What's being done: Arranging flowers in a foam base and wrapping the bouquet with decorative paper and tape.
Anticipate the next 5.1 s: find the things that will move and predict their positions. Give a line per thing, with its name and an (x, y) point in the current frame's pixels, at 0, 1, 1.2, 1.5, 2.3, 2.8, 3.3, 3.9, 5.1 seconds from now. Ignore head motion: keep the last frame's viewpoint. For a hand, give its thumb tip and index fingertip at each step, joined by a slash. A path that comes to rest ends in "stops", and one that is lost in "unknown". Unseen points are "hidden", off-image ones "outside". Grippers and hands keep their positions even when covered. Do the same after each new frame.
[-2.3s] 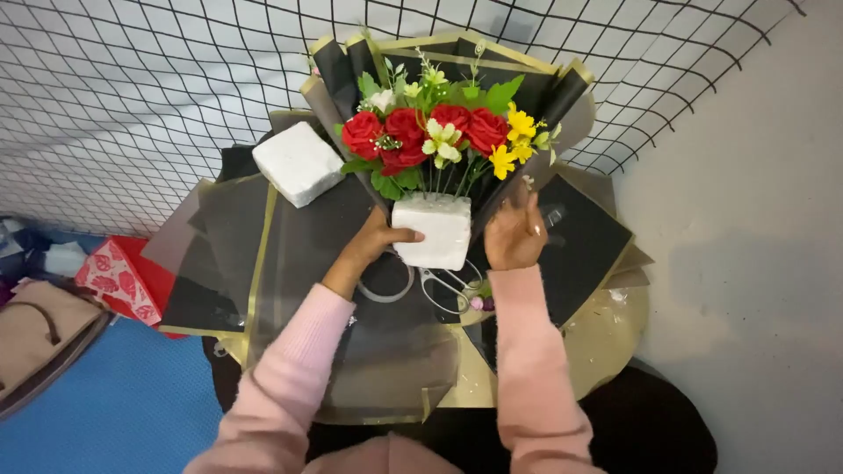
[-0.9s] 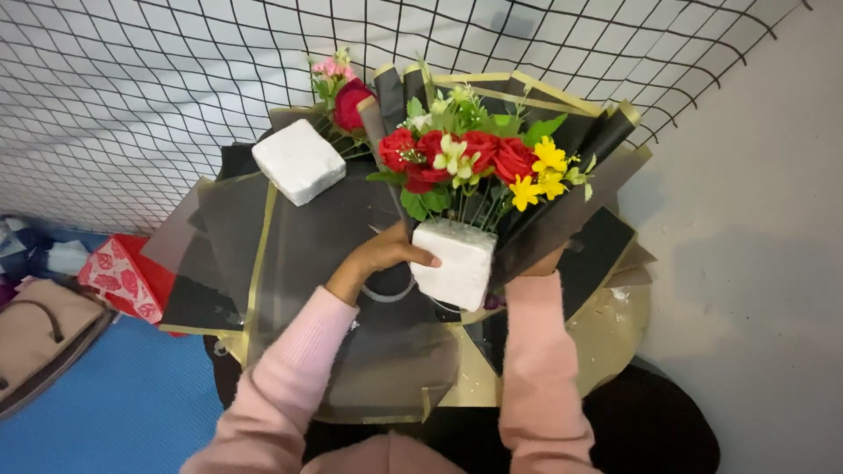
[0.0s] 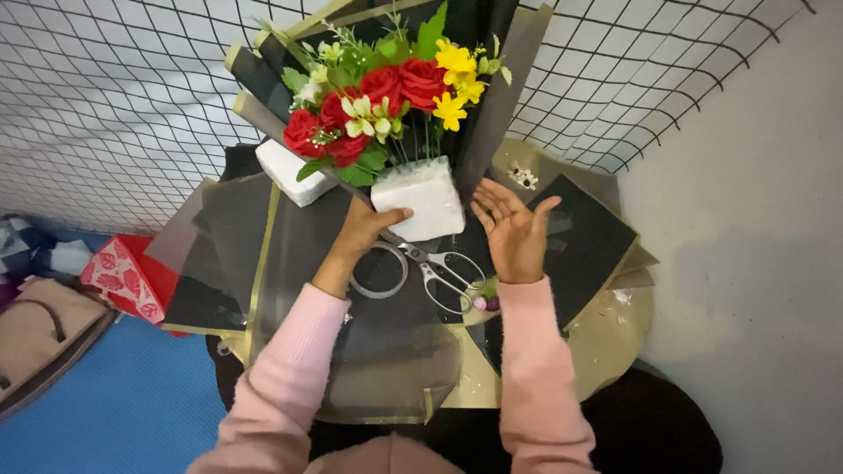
flower bouquet in foam base with black wrapping paper: (393, 116) (405, 124) (405, 125) (405, 127) (402, 124) (409, 127) (407, 129) (408, 128) (419, 129)
left hand: (411, 220)/(397, 179) (414, 225)/(408, 185) (412, 221)/(403, 179) (411, 228)/(396, 179) (409, 222)/(394, 178) (408, 223)/(400, 185) (411, 221)/(404, 190) (414, 223)/(409, 195) (410, 196)/(387, 172)
right hand: (562, 200)/(485, 181) (523, 209)/(473, 184) (528, 210)/(474, 185) (535, 212)/(476, 184) (529, 218)/(476, 186) (491, 215)/(471, 195) (446, 229)/(461, 196) (430, 234)/(458, 193) (442, 221)/(471, 186)

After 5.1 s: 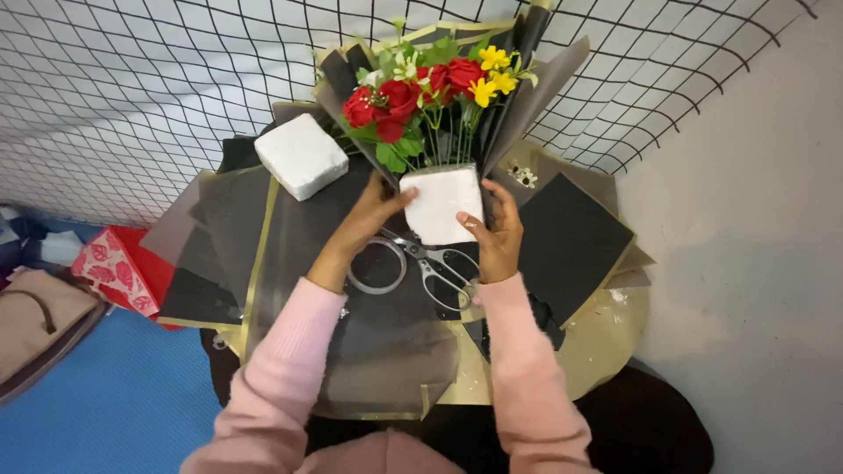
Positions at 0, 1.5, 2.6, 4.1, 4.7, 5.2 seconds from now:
flower bouquet in foam base with black wrapping paper: (435, 124) (431, 123) (426, 129) (418, 133) stops
left hand: (424, 189)/(399, 165) (488, 218)/(477, 215) (496, 221)/(491, 217) (453, 189)/(476, 178) (455, 195)/(475, 162) (451, 193)/(465, 164)
right hand: (454, 216)/(483, 183) (466, 215)/(485, 182) (465, 218)/(474, 201) (436, 223)/(456, 195) (433, 226)/(465, 206) (429, 228)/(459, 218)

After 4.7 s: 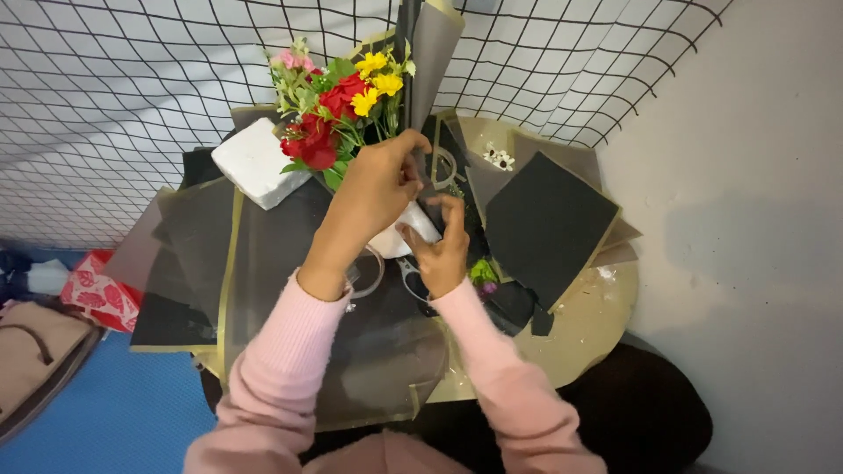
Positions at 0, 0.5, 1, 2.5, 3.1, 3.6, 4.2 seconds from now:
flower bouquet in foam base with black wrapping paper: (369, 129) (365, 129) (358, 133) (363, 131) (385, 112) (383, 122) (362, 111)
left hand: (414, 190)/(430, 153) (410, 188)/(419, 156) (395, 188)/(404, 144) (421, 173)/(400, 126) (386, 202)/(353, 171) (388, 228)/(380, 191) (380, 224)/(370, 189)
right hand: (400, 223)/(429, 198) (395, 226)/(424, 212) (399, 230)/(421, 215) (390, 227)/(427, 201) (415, 207)/(451, 177) (411, 220)/(432, 182) (417, 211)/(434, 186)

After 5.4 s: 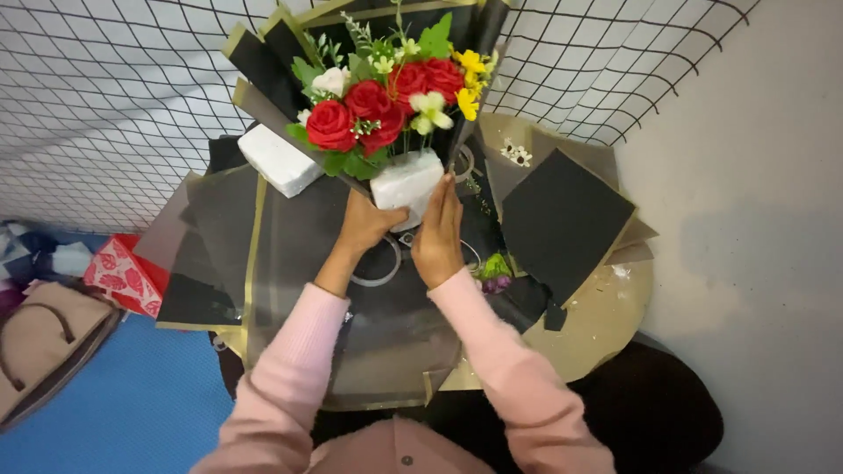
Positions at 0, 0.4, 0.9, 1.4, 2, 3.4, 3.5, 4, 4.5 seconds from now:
flower bouquet in foam base with black wrapping paper: (387, 116) (420, 127) (439, 154) (415, 131) (375, 103) (389, 118) (390, 119) (337, 101) (344, 104)
left hand: (405, 212)/(397, 175) (402, 230)/(401, 185) (406, 245)/(411, 190) (400, 231)/(399, 184) (399, 216)/(390, 181) (412, 208)/(395, 189) (415, 206)/(398, 191) (369, 214)/(364, 172) (374, 219)/(369, 176)
right hand: (428, 216)/(443, 175) (546, 182)/(496, 155) (614, 127)/(561, 95) (585, 150)/(532, 124) (433, 194)/(441, 175) (360, 233)/(361, 223) (364, 233)/(370, 229) (471, 194)/(475, 187) (446, 199)/(453, 191)

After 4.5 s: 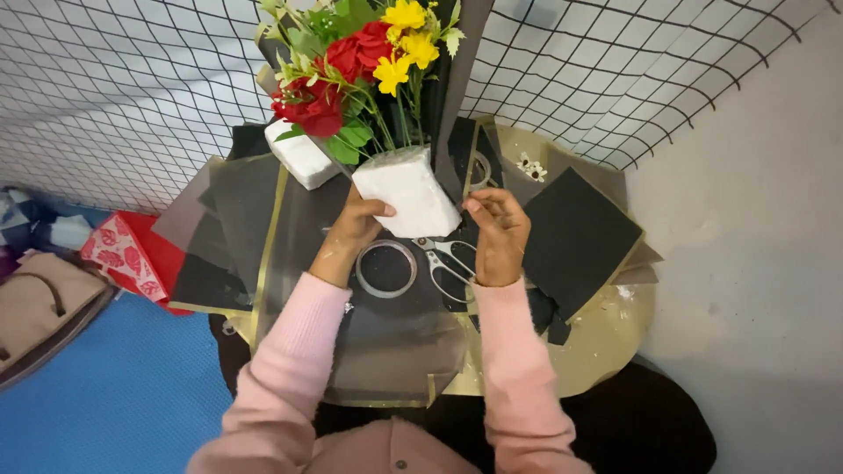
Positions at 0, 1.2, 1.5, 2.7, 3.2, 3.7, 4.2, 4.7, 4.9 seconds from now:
flower bouquet in foam base with black wrapping paper: (379, 97) (385, 100) (384, 101) (392, 103) (393, 101) (413, 108) (419, 120) stops
left hand: (395, 213)/(395, 171) (392, 214)/(396, 174) (392, 217)/(397, 177) (402, 216)/(403, 176) (420, 211)/(411, 169) (408, 212)/(403, 176) (423, 201)/(405, 176) (438, 205)/(417, 186) (426, 202)/(407, 176)
right hand: (470, 200)/(477, 193) (454, 205)/(465, 196) (454, 202)/(472, 200) (415, 237)/(441, 196) (402, 227)/(435, 183) (434, 214)/(475, 184) (435, 204)/(469, 183) (381, 241)/(380, 237) (451, 220)/(454, 220)

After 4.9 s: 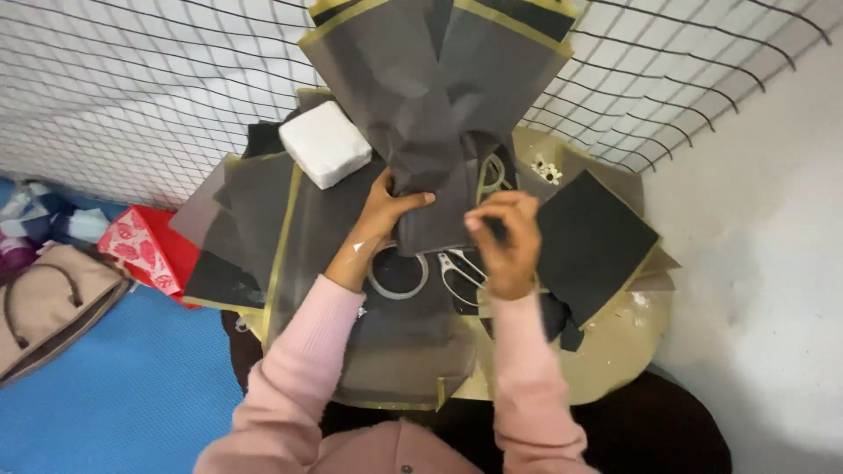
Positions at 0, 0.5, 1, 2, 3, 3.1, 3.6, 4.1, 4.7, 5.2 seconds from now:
flower bouquet in foam base with black wrapping paper: (435, 113) (441, 124) (441, 123) (434, 117) (453, 120) stops
left hand: (438, 198)/(419, 172) (431, 208)/(417, 174) (429, 207)/(417, 174) (431, 198)/(411, 174) (446, 210)/(424, 173) stops
right hand: (466, 218)/(468, 217) (462, 221)/(467, 223) (454, 222)/(465, 220) (443, 223)/(441, 210) (490, 174)/(492, 163) (499, 159)/(501, 153) (482, 147)/(488, 145) (472, 146)/(492, 129) (482, 146)/(476, 134) (481, 156)/(477, 137)

